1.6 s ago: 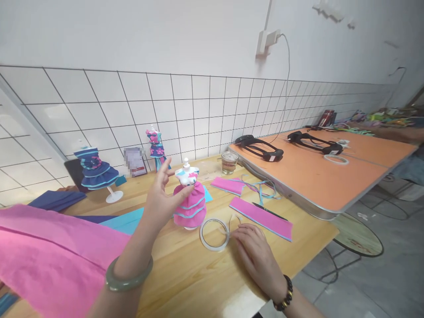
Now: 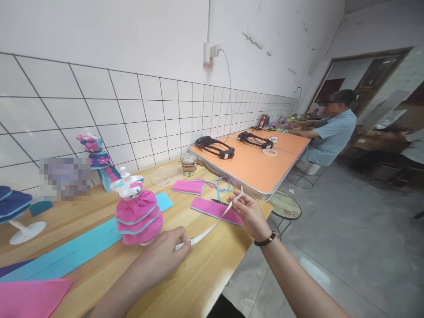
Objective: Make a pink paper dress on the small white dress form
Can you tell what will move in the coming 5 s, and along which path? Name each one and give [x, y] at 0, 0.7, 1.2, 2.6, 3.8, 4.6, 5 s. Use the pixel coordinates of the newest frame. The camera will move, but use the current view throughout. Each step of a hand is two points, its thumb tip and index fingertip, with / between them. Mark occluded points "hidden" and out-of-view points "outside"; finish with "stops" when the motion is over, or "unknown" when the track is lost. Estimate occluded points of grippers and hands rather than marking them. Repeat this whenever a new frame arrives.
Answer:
roll of white double-sided tape: [179, 245] [187, 262] stops
left hand: [186, 241]/[184, 250] [195, 232]/[186, 249] [201, 239]/[202, 226] [206, 235]/[207, 229] [200, 228]/[197, 225] [186, 222]/[186, 217] [191, 245]/[187, 239]
right hand: [234, 200]/[233, 194] [246, 195]/[241, 191] [223, 201]/[216, 198] [199, 213]/[191, 209] [200, 207]/[191, 205] [229, 200]/[224, 201] [229, 202]/[226, 206]

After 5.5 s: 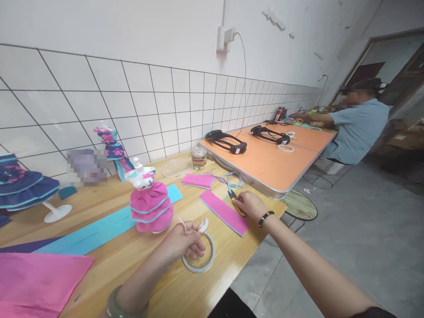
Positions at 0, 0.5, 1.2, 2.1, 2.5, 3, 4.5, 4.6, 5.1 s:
roll of white double-sided tape: [199, 252] [199, 252] [199, 252] [199, 252] [199, 252] [199, 252] [203, 225] [210, 228] [215, 224]
black and yellow thread snips: [235, 200] [248, 196] [220, 238] [241, 206] [244, 202] [250, 209] stops
left hand: [208, 233]/[201, 235] [207, 229]/[205, 233] [206, 229]/[206, 220] [212, 254]/[211, 245] [214, 258]/[213, 239] unknown
right hand: [235, 200]/[240, 207] [252, 199]/[247, 200] [218, 230]/[215, 244] [240, 208]/[239, 209] [244, 206]/[241, 200] [212, 223]/[210, 227] [220, 219]/[218, 213] [218, 219]/[216, 207] [224, 210]/[220, 208]

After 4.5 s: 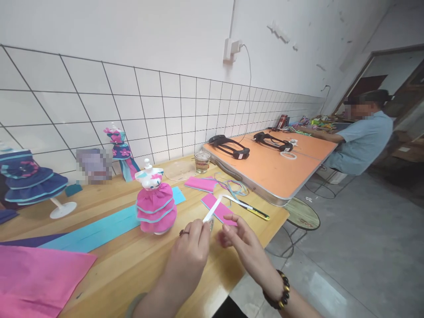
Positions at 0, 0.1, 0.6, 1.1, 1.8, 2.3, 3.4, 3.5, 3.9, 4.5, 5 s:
small white dress form with pink paper dress: [155, 202] [155, 202] [155, 202] [155, 202] [155, 202] [155, 202] [155, 202] [155, 202] [155, 202] [155, 210] [161, 229]
roll of white double-sided tape: [207, 227] [214, 230] [220, 226] [215, 231] [234, 220] [229, 234] [235, 218] [233, 216] [219, 210] [199, 209] [202, 205]
left hand: [202, 235]/[212, 229] [206, 238]/[217, 232] [227, 252]/[229, 244] [205, 219]/[199, 222] [207, 225]/[204, 231] [208, 235]/[205, 246] [198, 265]/[214, 266] [192, 260]/[202, 262] [154, 189]/[123, 167] [158, 188]/[135, 163] [149, 190]/[149, 169]
right hand: [224, 222]/[222, 216] [222, 222]/[220, 210] [228, 213]/[224, 211] [230, 232]/[221, 222] [235, 237]/[230, 221] [238, 243]/[234, 221] [234, 247]/[228, 229] [230, 243]/[225, 228] [217, 229]/[221, 231] [202, 224]/[200, 214] [207, 218]/[204, 211]

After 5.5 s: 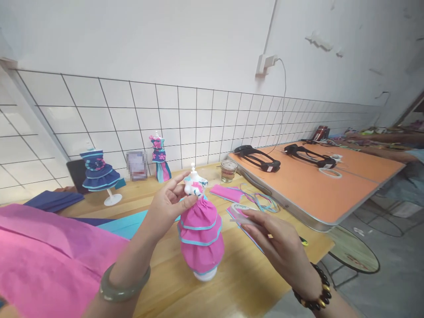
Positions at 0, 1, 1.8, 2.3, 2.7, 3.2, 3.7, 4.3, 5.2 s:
small white dress form with pink paper dress: [199, 225] [208, 222] [211, 225] [178, 213] [188, 215] [194, 220] [197, 221] [192, 220] [192, 218]
roll of white double-sided tape: [244, 213] [242, 213] [246, 202] [228, 206] [222, 215] stops
black and yellow thread snips: [303, 241] [303, 241] [303, 241] [303, 241] [303, 241] [303, 241] [303, 241] [303, 241] [279, 224]
left hand: [198, 195]/[191, 172] [210, 205]/[208, 182] [218, 209]/[211, 185] [187, 185]/[165, 176] [196, 191]/[176, 171] [208, 201]/[194, 177] [211, 204]/[206, 188] [205, 197]/[188, 174] [204, 193]/[185, 172]
right hand: [247, 228]/[243, 215] [247, 226]/[245, 223] [255, 216]/[250, 200] [233, 214]/[228, 199] [223, 228]/[211, 214] [224, 205]/[218, 201] [213, 199]/[208, 198] [226, 208]/[218, 201] [290, 234]/[283, 233]

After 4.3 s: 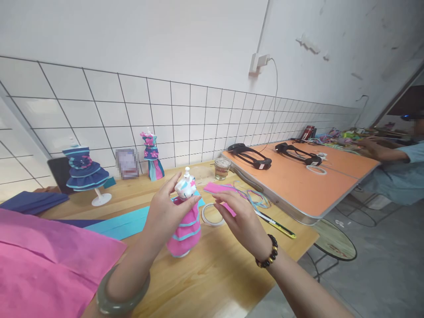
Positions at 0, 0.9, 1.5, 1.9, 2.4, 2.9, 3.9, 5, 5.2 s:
small white dress form with pink paper dress: [185, 217] [186, 216] [186, 215] [186, 217] [194, 233] [190, 227] [194, 232] stops
black and yellow thread snips: [280, 227] [271, 219] [286, 212] [275, 205] [243, 236] [220, 231] [232, 224] hidden hidden
left hand: [199, 194]/[181, 171] [198, 191]/[179, 170] [199, 191]/[179, 168] [199, 194]/[179, 168] [205, 202]/[185, 172] [200, 205]/[186, 169] [201, 206]/[196, 177] [204, 207]/[198, 176] [205, 207]/[198, 175]
right hand: [220, 205]/[213, 198] [281, 228]/[274, 227] [295, 219]/[279, 206] [277, 208]/[273, 215] [235, 210]/[228, 235] [221, 211]/[217, 233] [229, 211]/[221, 228] [224, 202]/[221, 223] [221, 205]/[221, 226]

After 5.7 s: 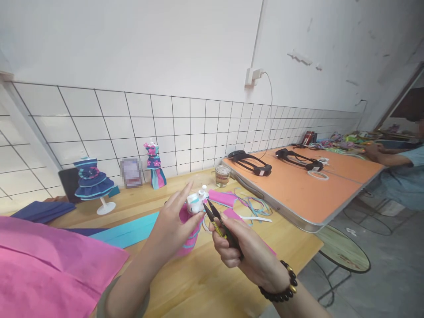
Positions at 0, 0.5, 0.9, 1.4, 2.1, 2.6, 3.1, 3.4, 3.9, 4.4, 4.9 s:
small white dress form with pink paper dress: [191, 221] [184, 224] [188, 227] [194, 229] [198, 224] [196, 228] [197, 220] [197, 226] [197, 220] [193, 222] [197, 220]
black and yellow thread snips: [219, 223] [224, 213] [271, 219] [279, 232] stops
left hand: [201, 211]/[195, 181] [195, 205]/[185, 176] [198, 203]/[181, 176] [202, 208]/[180, 173] [204, 214]/[193, 179] [202, 211]/[185, 176] [203, 214]/[190, 177] [202, 213]/[188, 176] [201, 214]/[188, 177] [200, 209]/[181, 174] [201, 212]/[198, 186]
right hand: [220, 213]/[213, 230] [222, 218]/[224, 229] [274, 222]/[275, 227] [257, 217]/[255, 213] [212, 209]/[209, 216] [215, 210]/[211, 218] [212, 208]/[208, 213] [213, 212]/[209, 220] [212, 208]/[207, 211] [212, 209]/[207, 217] [212, 208]/[205, 207]

